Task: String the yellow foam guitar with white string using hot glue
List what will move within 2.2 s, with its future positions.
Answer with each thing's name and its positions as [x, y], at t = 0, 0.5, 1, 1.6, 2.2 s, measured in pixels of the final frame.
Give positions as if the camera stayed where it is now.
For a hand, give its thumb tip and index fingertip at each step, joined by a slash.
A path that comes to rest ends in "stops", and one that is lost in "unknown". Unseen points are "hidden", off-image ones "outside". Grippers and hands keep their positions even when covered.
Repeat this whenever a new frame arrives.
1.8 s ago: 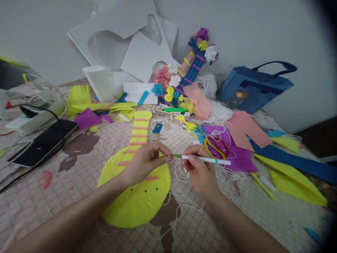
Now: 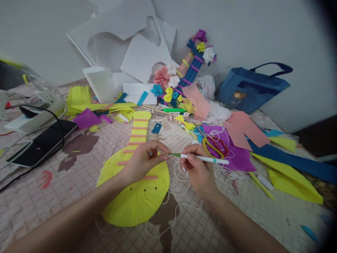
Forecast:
white marker pen: [202, 158] [205, 152] [189, 150] [189, 150] [194, 150]
small wooden peg: [170, 154] [167, 150] [160, 140] hidden hidden
left hand: [169, 157]/[168, 156] [166, 152]/[164, 152] [158, 140]/[157, 144] [158, 145]/[161, 146] [163, 155]/[164, 140]
right hand: [187, 154]/[185, 156] [192, 145]/[189, 144] [181, 147]/[178, 140] [181, 146]/[178, 140] [187, 145]/[182, 148]

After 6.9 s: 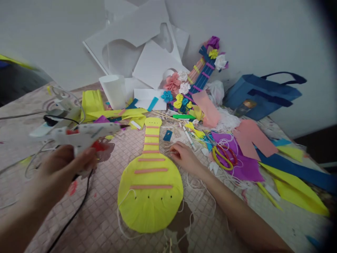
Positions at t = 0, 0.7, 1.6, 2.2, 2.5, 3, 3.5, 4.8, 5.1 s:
white hot glue gun: [84, 138] [124, 147] [129, 158] [128, 159] [129, 159] [129, 160] [128, 164] [99, 159] [98, 160]
small wooden peg: [170, 148] [167, 152] [164, 156] [165, 156] [165, 155] [164, 156] [162, 158] [159, 163] [149, 175]
left hand: [94, 149]/[91, 153] [131, 155]/[122, 164] [130, 170]/[130, 174] [129, 170]/[130, 174] [131, 170]/[130, 174] [130, 172]/[117, 186] [127, 176]/[130, 174] [105, 170]/[104, 168] unknown
right hand: [173, 154]/[170, 154] [171, 154]/[169, 153] [166, 159]/[166, 156] [169, 154]/[168, 155] [169, 153]/[169, 154] [168, 153]/[167, 155] [166, 155]/[165, 158] [163, 163]/[163, 164] [153, 173]/[152, 176]

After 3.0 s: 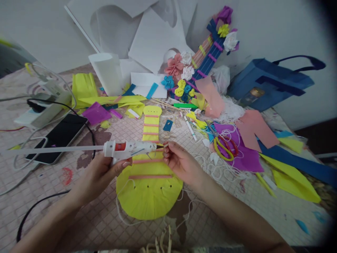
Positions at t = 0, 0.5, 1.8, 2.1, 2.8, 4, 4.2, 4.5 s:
white hot glue gun: [125, 150] [124, 154] [93, 149] [92, 150] [89, 153] stops
small wooden peg: [164, 146] [162, 149] [158, 154] [148, 166] [132, 187] [132, 189] [132, 190] [132, 192]
left hand: [127, 162]/[113, 177] [124, 167]/[127, 165] [100, 160]/[99, 158] unknown
right hand: [168, 143]/[167, 145] [166, 145]/[165, 148] [163, 153]/[162, 154] [152, 164]/[151, 167] [137, 191]/[134, 189] [137, 191]/[131, 196] [135, 192]/[131, 198] [134, 195]/[130, 203]

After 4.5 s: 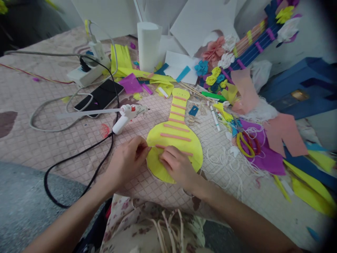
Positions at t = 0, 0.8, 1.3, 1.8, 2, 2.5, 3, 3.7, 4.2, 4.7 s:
left hand: [147, 149]/[146, 151] [149, 151]/[149, 150] [148, 157]/[143, 143] [156, 159]/[152, 145] [157, 158]/[153, 146] [156, 157]/[154, 146] [151, 156]/[151, 146] [146, 149]/[145, 143] [117, 135]/[114, 135] [114, 126]/[109, 125]
right hand: [161, 158]/[157, 164] [162, 152]/[161, 158] [162, 154]/[160, 157] [166, 155]/[165, 160] [164, 158]/[164, 162] [164, 159]/[161, 158] [163, 157]/[159, 159] [196, 137]/[192, 136] [198, 121]/[195, 122] [196, 120]/[196, 120]

